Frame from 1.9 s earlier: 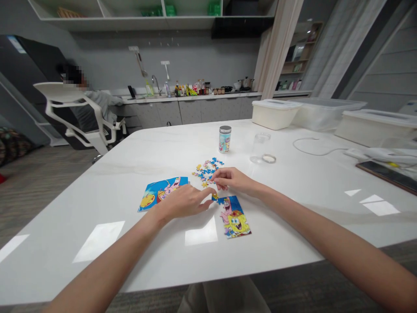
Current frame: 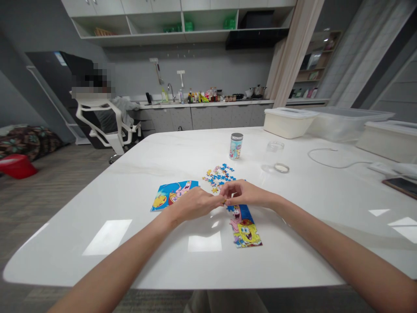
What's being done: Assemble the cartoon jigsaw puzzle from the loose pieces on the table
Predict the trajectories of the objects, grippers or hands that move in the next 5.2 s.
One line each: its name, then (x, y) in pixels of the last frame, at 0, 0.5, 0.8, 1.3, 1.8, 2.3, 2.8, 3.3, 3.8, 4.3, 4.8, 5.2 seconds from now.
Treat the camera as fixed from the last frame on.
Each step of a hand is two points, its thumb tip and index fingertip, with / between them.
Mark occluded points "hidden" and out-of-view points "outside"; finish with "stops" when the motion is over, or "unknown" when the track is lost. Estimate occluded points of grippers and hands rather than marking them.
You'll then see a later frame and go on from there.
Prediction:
left hand: (219, 202)/(216, 205) (221, 201)/(220, 206) (222, 199)/(221, 201) (221, 198)/(221, 197) (223, 197)/(217, 196) (223, 199)/(222, 198) (221, 195)/(222, 194) (219, 196)/(222, 196) (220, 197)/(224, 192) (221, 198)/(224, 192) (219, 197)/(224, 196) (218, 195)/(221, 197)
right hand: (225, 204)/(222, 199) (226, 203)/(222, 197) (225, 200)/(223, 197) (224, 199)/(225, 198) (224, 197)/(223, 194) (224, 198)/(224, 197) (224, 192)/(223, 191) (226, 199)/(221, 189) (226, 200)/(222, 187) (226, 201)/(222, 188) (224, 200)/(224, 193) (225, 200)/(223, 193)

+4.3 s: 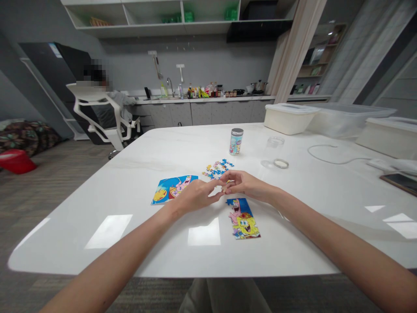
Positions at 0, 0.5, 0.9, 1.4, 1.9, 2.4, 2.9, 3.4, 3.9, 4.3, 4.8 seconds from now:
yellow and blue puzzle piece: (223, 188) (223, 188) (223, 189) (225, 190) (225, 193) (226, 194) (226, 194) (225, 197) stops
left hand: (221, 192)/(224, 186) (218, 191)/(224, 191) (218, 190)/(221, 191) (220, 193)/(220, 190) (222, 196)/(222, 193) (222, 197)/(224, 192) (222, 198)/(226, 192) (223, 198)/(222, 194) (225, 202)/(224, 195) (224, 200)/(224, 197) (222, 199)/(226, 199)
right hand: (226, 195)/(222, 183) (224, 194)/(223, 188) (225, 194)/(223, 187) (226, 195)/(223, 187) (225, 193)/(221, 189) (227, 198)/(223, 189) (227, 201)/(222, 191) (224, 196)/(223, 194) (227, 196)/(222, 194) (229, 197)/(225, 194) (228, 184)/(225, 183)

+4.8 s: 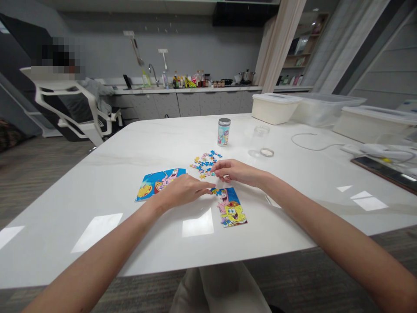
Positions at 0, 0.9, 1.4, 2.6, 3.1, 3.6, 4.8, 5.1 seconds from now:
yellow and blue puzzle piece: (213, 190) (211, 193) (211, 193) (206, 196) (207, 184) (202, 184) stops
red patterned puzzle piece: (215, 174) (216, 177) (215, 176) (232, 174) (234, 175) (236, 172) hidden hidden
left hand: (209, 190)/(214, 191) (206, 196)/(204, 198) (208, 197)/(205, 193) (200, 198)/(202, 196) (201, 185)/(200, 187) (199, 185)/(197, 187) (192, 175)/(191, 176) (193, 175)/(194, 173)
right hand: (215, 175)/(212, 174) (213, 177)/(210, 178) (213, 175)/(210, 177) (231, 170)/(232, 170) (237, 177)/(234, 175) (244, 171)/(238, 175) (217, 177)/(214, 175) (219, 175)/(218, 177)

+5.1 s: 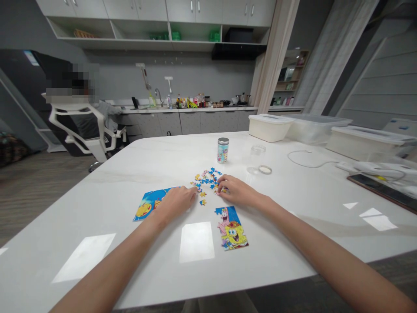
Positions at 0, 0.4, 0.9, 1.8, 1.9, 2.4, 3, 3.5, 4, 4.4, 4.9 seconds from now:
blue puzzle piece: hidden hidden hidden hidden hidden hidden (216, 173) (217, 176) (217, 176) (219, 190) (220, 199)
left hand: (194, 193)/(195, 190) (189, 189)/(191, 184) (190, 188)/(187, 187) (190, 191)/(193, 188) (191, 192)/(194, 189) (193, 194)/(195, 189) (193, 194)/(195, 187) (193, 194)/(194, 186) (211, 216)/(210, 215) (212, 223)/(207, 224) (204, 228)/(196, 233)
right hand: (219, 193)/(219, 195) (221, 193)/(220, 193) (221, 193)/(221, 192) (228, 177)/(224, 181) (234, 174)/(229, 177) (228, 177)/(224, 174) (218, 173)/(216, 174) (218, 177)/(217, 177) (219, 177)/(216, 177) (220, 194)/(218, 190) (220, 198)/(220, 198)

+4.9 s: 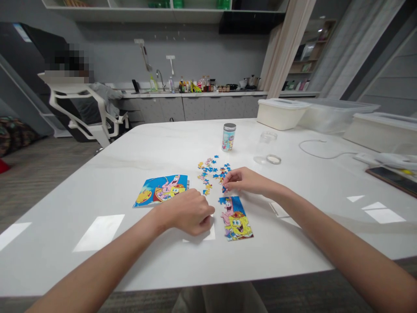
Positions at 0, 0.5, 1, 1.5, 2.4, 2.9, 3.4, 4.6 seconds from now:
blue puzzle piece: (224, 188) (224, 194) (223, 200) stops
left hand: (207, 217)/(198, 221) (206, 217)/(200, 222) (214, 213)/(205, 216) (213, 217)/(215, 218) (213, 221)/(219, 226) (213, 221)/(218, 226) (213, 217)/(216, 216) (211, 211)/(205, 212)
right hand: (224, 187)/(224, 187) (225, 195)/(224, 196) (226, 200)/(223, 202) (226, 201)/(223, 204) (227, 204)/(224, 206) (226, 202)/(224, 201) (222, 177)/(224, 185) (247, 177)/(238, 176)

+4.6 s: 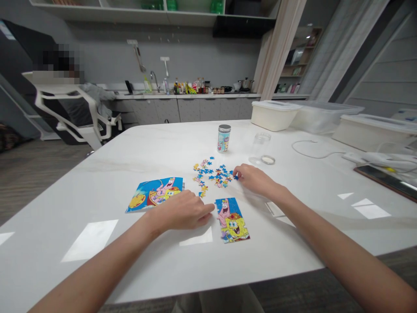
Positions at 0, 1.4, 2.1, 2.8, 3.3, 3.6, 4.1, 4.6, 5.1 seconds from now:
pink patterned puzzle piece: hidden hidden hidden hidden hidden (198, 188) (199, 191) (200, 193) (202, 203)
left hand: (207, 214)/(201, 215) (200, 197)/(203, 193) (195, 194)/(194, 192) (193, 192)/(197, 181) (193, 193)/(195, 190) (194, 192)/(196, 189) (198, 191)/(195, 192) (200, 193)/(197, 191) (203, 202)/(198, 204)

